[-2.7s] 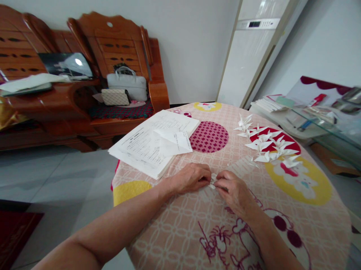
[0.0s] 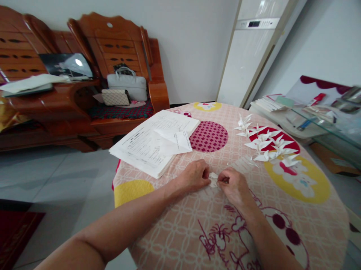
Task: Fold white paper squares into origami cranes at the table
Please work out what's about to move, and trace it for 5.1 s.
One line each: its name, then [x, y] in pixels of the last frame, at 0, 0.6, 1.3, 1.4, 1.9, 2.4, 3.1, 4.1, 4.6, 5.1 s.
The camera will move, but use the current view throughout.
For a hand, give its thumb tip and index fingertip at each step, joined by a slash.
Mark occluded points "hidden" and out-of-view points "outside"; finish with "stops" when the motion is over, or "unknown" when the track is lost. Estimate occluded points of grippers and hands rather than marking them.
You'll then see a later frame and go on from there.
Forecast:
left hand: [206, 179]/[206, 178] [207, 179]/[213, 174] [210, 182]/[214, 175] [210, 183]/[216, 175] [210, 185]/[216, 181] [210, 180]/[218, 174] [209, 187]/[210, 187] [209, 185]/[209, 187] [208, 181]/[209, 184] [208, 180]/[206, 182]
right hand: [221, 182]/[220, 183] [223, 178]/[219, 176] [220, 178]/[216, 178] [219, 178]/[216, 180] [218, 181]/[219, 186] [219, 179]/[217, 181] [218, 187]/[216, 193] [218, 187]/[215, 193] [220, 184]/[217, 189] [220, 183]/[219, 189]

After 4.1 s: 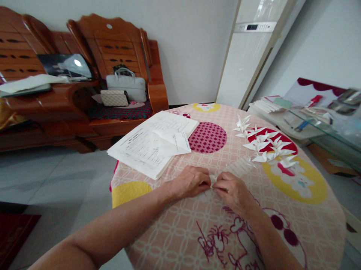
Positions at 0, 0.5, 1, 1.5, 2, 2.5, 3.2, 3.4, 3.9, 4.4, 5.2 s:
left hand: [208, 187]/[208, 188] [207, 182]/[208, 185] [207, 181]/[205, 184] [208, 181]/[205, 184] [208, 183]/[205, 183] [201, 183]/[209, 177] [209, 183]/[213, 177] [211, 176]/[212, 160] [215, 173]/[211, 155] [213, 180]/[215, 161] [212, 181]/[217, 173]
right hand: [217, 188]/[214, 194] [219, 185]/[216, 190] [219, 184]/[218, 190] [219, 184]/[217, 189] [217, 184]/[217, 188] [226, 187]/[218, 186] [216, 180]/[214, 182] [217, 175]/[215, 175] [214, 176]/[214, 179] [213, 175]/[214, 182] [221, 183]/[220, 181]

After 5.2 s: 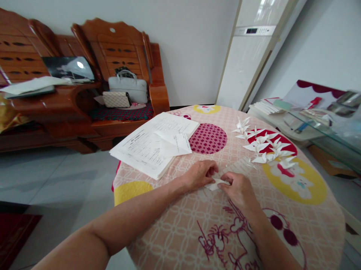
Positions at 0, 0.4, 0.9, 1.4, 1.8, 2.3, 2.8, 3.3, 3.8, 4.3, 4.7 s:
left hand: [213, 182]/[217, 174] [212, 183]/[214, 186] [210, 189]/[213, 186] [212, 189]/[211, 189] [208, 184]/[209, 186] [208, 184]/[210, 186] [208, 183]/[209, 186] [209, 182]/[208, 185] [208, 182]/[207, 186] [211, 182]/[207, 182] [210, 182]/[206, 182]
right hand: [221, 183]/[220, 181] [222, 184]/[216, 185] [219, 187]/[214, 188] [218, 187]/[213, 190] [218, 185]/[214, 190] [215, 186]/[212, 187] [218, 184]/[215, 188] [218, 183]/[216, 188] [218, 183]/[216, 187] [219, 183]/[219, 187] [220, 184]/[218, 185]

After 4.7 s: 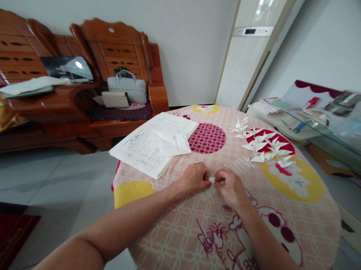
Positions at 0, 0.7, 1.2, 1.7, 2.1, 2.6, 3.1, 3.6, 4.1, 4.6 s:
partly folded white paper crane: [212, 181] [212, 181] [210, 181] [216, 180] [223, 168] [227, 165] stops
left hand: [209, 181]/[206, 182] [205, 182]/[206, 181] [205, 175]/[212, 175] [214, 181]/[212, 181] [221, 168]/[218, 165] [221, 166]/[220, 164] [222, 168]/[222, 167] [222, 167]/[221, 169] [221, 167]/[219, 171] [218, 168]/[219, 170]
right hand: [219, 183]/[217, 184] [217, 183]/[216, 183] [217, 183]/[216, 181] [217, 182]/[218, 181] [227, 169]/[227, 160] [226, 166]/[225, 171] [224, 167]/[224, 172] [224, 166]/[223, 172] [225, 167]/[221, 171] [223, 171]/[220, 171]

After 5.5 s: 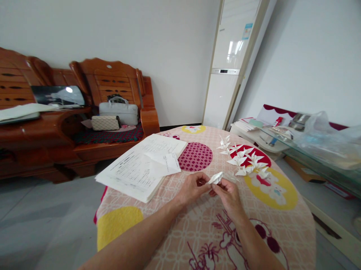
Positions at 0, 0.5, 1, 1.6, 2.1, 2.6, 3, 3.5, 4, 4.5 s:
partly folded white paper crane: [214, 181] [211, 184] [210, 185] [211, 186] [210, 187] [210, 190] stops
left hand: [212, 186]/[210, 185] [212, 186]/[208, 185] [210, 184]/[213, 188] [211, 184]/[209, 188] [212, 184]/[207, 188] [212, 185]/[209, 190] stops
right hand: [212, 184]/[211, 186] [211, 185]/[210, 187] [212, 186]/[211, 188] [212, 184]/[213, 187] [212, 185]/[210, 190] [211, 187]/[214, 194] [210, 188]/[211, 195] [211, 190]/[216, 198] [210, 190]/[212, 198] [208, 191]/[208, 200]

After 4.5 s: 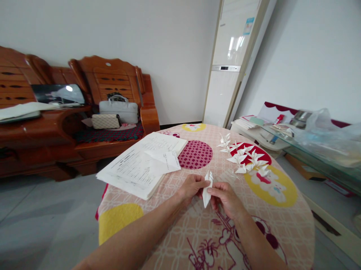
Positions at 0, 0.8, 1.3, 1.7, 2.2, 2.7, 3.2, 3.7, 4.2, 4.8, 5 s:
partly folded white paper crane: [208, 188] [207, 187] [206, 196] [205, 197] [205, 200] [205, 197] stops
left hand: [213, 182]/[205, 188] [211, 182]/[204, 187] [209, 189]/[201, 194] [204, 191]/[200, 194] [202, 194]/[209, 197] [200, 196]/[208, 201] [201, 201]/[207, 200] [203, 207]/[206, 200] [204, 207]/[207, 201] [201, 200]/[205, 202] [201, 198]/[203, 202]
right hand: [208, 189]/[208, 198] [205, 192]/[207, 201] [206, 195]/[209, 203] [208, 198]/[212, 204] [211, 198]/[211, 203] [212, 198]/[211, 204] [211, 198]/[211, 204] [211, 198]/[211, 204] [212, 198]/[209, 199] [216, 201]/[207, 197] [215, 201]/[205, 201]

